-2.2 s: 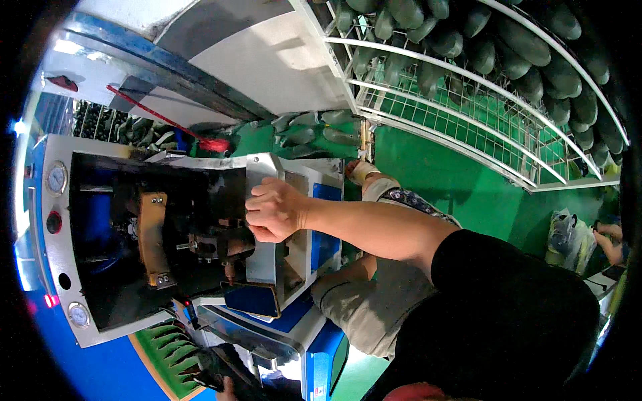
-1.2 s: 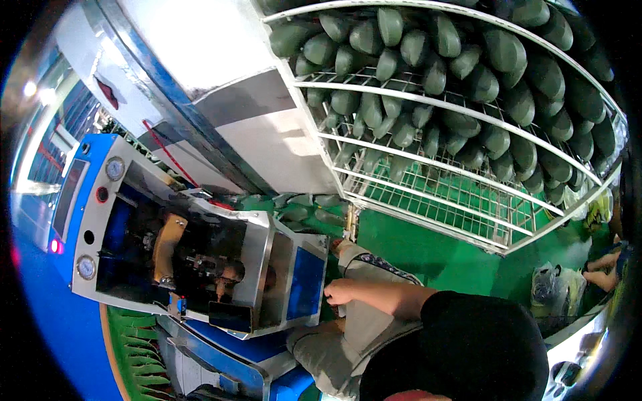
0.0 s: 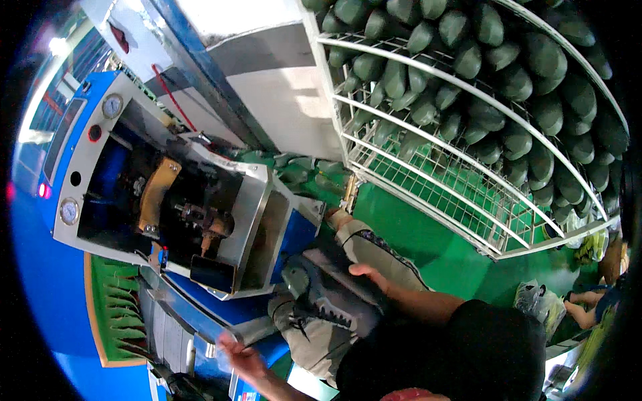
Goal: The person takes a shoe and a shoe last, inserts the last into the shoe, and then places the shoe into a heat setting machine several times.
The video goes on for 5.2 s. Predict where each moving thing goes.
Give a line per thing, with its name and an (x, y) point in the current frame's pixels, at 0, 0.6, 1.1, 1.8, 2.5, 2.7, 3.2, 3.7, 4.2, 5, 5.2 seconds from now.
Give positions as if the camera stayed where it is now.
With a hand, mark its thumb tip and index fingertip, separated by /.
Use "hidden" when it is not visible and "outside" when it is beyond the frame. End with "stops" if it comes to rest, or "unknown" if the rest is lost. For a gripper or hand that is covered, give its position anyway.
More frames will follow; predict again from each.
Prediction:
black and grey sneaker: (336, 293) (338, 292) (341, 289) (339, 296) (327, 265) (292, 242) (184, 186) (195, 186) (172, 204) (183, 223) (240, 243)
green shoe last: (295, 278) (291, 283) (288, 280) (288, 295) (259, 283) (213, 276) (121, 269) (133, 267) (124, 276) (106, 296) (106, 296)
left hand: (226, 344)/(228, 332) (293, 332)/(290, 330) (316, 328)/(309, 319) (329, 334)/(327, 321) (304, 302)/(306, 302) (289, 293)/(287, 285) (212, 219)/(217, 210) (224, 225)/(235, 213) (238, 286)/(253, 272) (258, 283)/(271, 274) (244, 303)/(261, 273)
right hand: (350, 268)/(335, 277) (354, 267)/(337, 272) (351, 258)/(336, 264) (354, 266)/(336, 277) (333, 251)/(312, 230) (299, 237)/(282, 188) (143, 192)/(136, 154) (152, 212)/(148, 169) (148, 203)/(141, 167) (217, 242)/(162, 214) (291, 270)/(248, 259)

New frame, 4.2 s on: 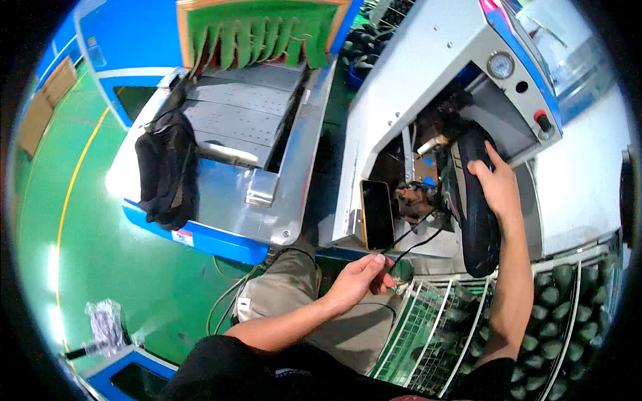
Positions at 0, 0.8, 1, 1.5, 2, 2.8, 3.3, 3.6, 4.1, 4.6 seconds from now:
black and grey sneaker: (473, 198) (492, 251) (461, 290) (373, 343) (356, 340) (373, 342) (367, 346) (377, 342) (341, 325) (103, 156)
green shoe last: (478, 187) (521, 220) (521, 220) (521, 220) (499, 275) (425, 377) (437, 354) (440, 350) hidden hidden
left hand: (381, 257)/(392, 267) (399, 287)/(397, 288) (396, 290)/(406, 285) (366, 345)/(361, 334) (337, 340)/(335, 320) (352, 345)/(347, 314) (346, 348)/(342, 320) (350, 347)/(354, 325) (275, 337)/(278, 310) (101, 191)/(95, 190)
right hand: (474, 166)/(488, 144) (464, 270)/(510, 243) (428, 322)/(462, 309) (480, 293)/(484, 265) (467, 278)/(465, 241) (411, 376)/(416, 382) (433, 351)/(442, 359) (440, 351)/(452, 359) (404, 309)/(410, 304) (374, 298)/(377, 292)

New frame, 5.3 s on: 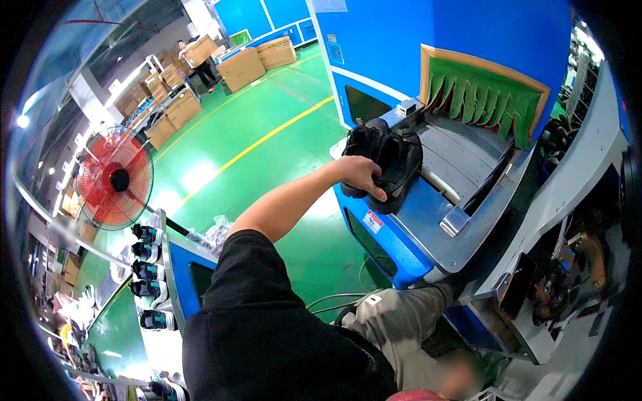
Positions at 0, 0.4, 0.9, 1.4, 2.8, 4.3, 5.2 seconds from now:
black and grey sneaker: (361, 152) (310, 175) (119, 261) hidden hidden hidden hidden
black and grey sneaker: (397, 170) (351, 191) (133, 280) hidden hidden hidden hidden
left hand: (383, 200)/(374, 177) (315, 215)/(303, 196) (127, 299)/(115, 291) (126, 260)/(129, 264) (451, 205)/(452, 194) (450, 195)/(450, 185) (453, 201)/(453, 192)
right hand: (460, 365)/(464, 363) (463, 356)/(466, 355) (468, 338)/(471, 336) (462, 356)/(468, 352) (455, 358)/(458, 357) (456, 362)/(459, 360) (455, 366)/(459, 365)

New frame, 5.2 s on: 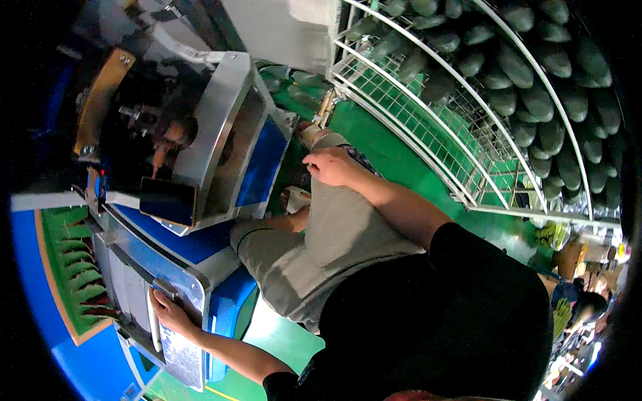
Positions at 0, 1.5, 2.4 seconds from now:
right hand: (310, 167)/(307, 161) (311, 159)/(307, 153) (418, 7)/outside

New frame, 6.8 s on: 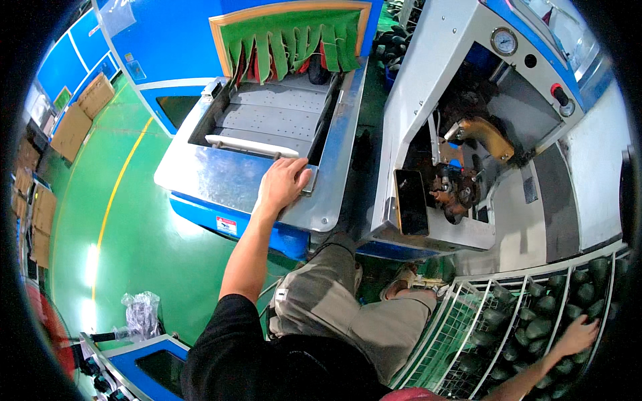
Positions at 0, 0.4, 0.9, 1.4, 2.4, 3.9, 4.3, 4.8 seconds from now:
black and grey sneaker: (318, 68) (318, 68) (318, 68) (311, 72) (270, 152) (274, 154) stops
left hand: (307, 171)/(304, 161) (308, 171)/(305, 162) (317, 111)/(304, 103) (309, 85)/(291, 67) (229, 205)/(245, 184) (207, 124)/(228, 115) (133, 126)/(164, 100) (270, 161)/(245, 131)

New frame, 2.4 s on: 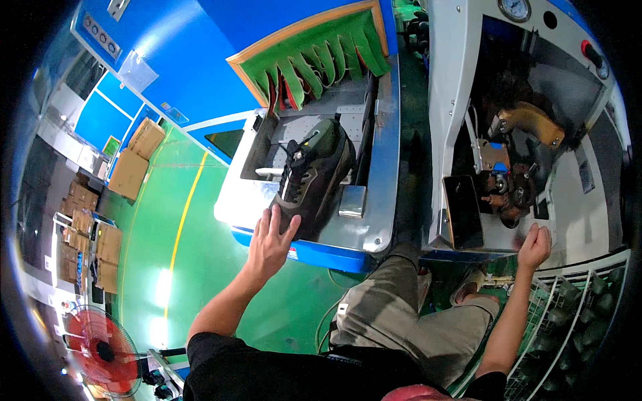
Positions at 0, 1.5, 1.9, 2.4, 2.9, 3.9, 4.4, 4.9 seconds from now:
black and grey sneaker: (313, 182) (317, 184) (290, 208) (317, 185) (322, 175) (299, 203) (309, 208) (311, 221)
green shoe last: (321, 138) (324, 142) (324, 142) (328, 142) hidden hidden (307, 152) (311, 164)
left hand: (285, 234)/(296, 214) (249, 165)/(268, 151) (171, 196)/(193, 166) (318, 188)/(289, 162) (318, 168)/(293, 148) (272, 181)/(257, 166) (262, 207)/(268, 203) (293, 221)/(272, 205)
right hand: (536, 224)/(534, 236) (538, 225)/(536, 236) (536, 222)/(535, 232) (531, 257)/(526, 260) (434, 296)/(436, 296) (426, 295)/(426, 297) (443, 297)/(446, 293) (444, 300)/(447, 294)

